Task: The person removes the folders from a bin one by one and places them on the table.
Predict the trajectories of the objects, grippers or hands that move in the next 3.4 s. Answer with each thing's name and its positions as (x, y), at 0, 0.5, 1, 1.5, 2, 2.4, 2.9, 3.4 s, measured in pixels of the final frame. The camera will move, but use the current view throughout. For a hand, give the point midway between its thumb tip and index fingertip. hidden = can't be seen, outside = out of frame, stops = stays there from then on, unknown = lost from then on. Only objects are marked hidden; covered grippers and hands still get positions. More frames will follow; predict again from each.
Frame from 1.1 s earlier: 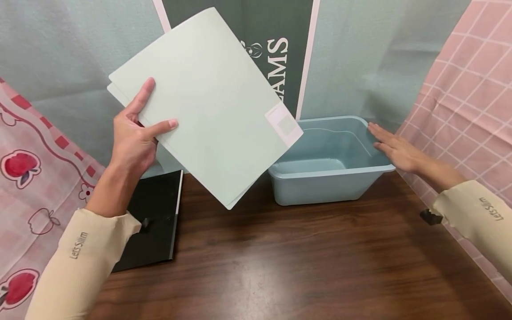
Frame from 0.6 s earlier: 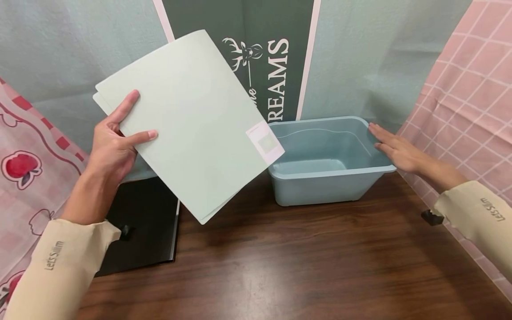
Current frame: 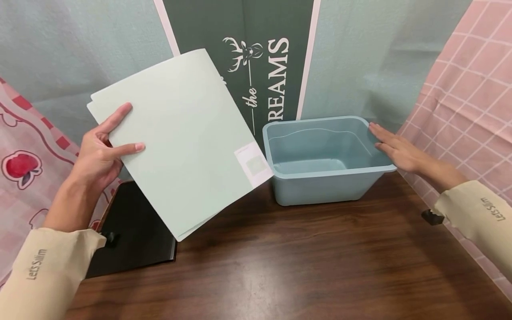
mint green folder: (182, 142) (190, 167) (204, 184) (218, 193) (223, 198) (226, 201) (230, 202) (226, 202)
left hand: (136, 123) (151, 140) (174, 155) (194, 163) (200, 171) (206, 176) (212, 178) (207, 177)

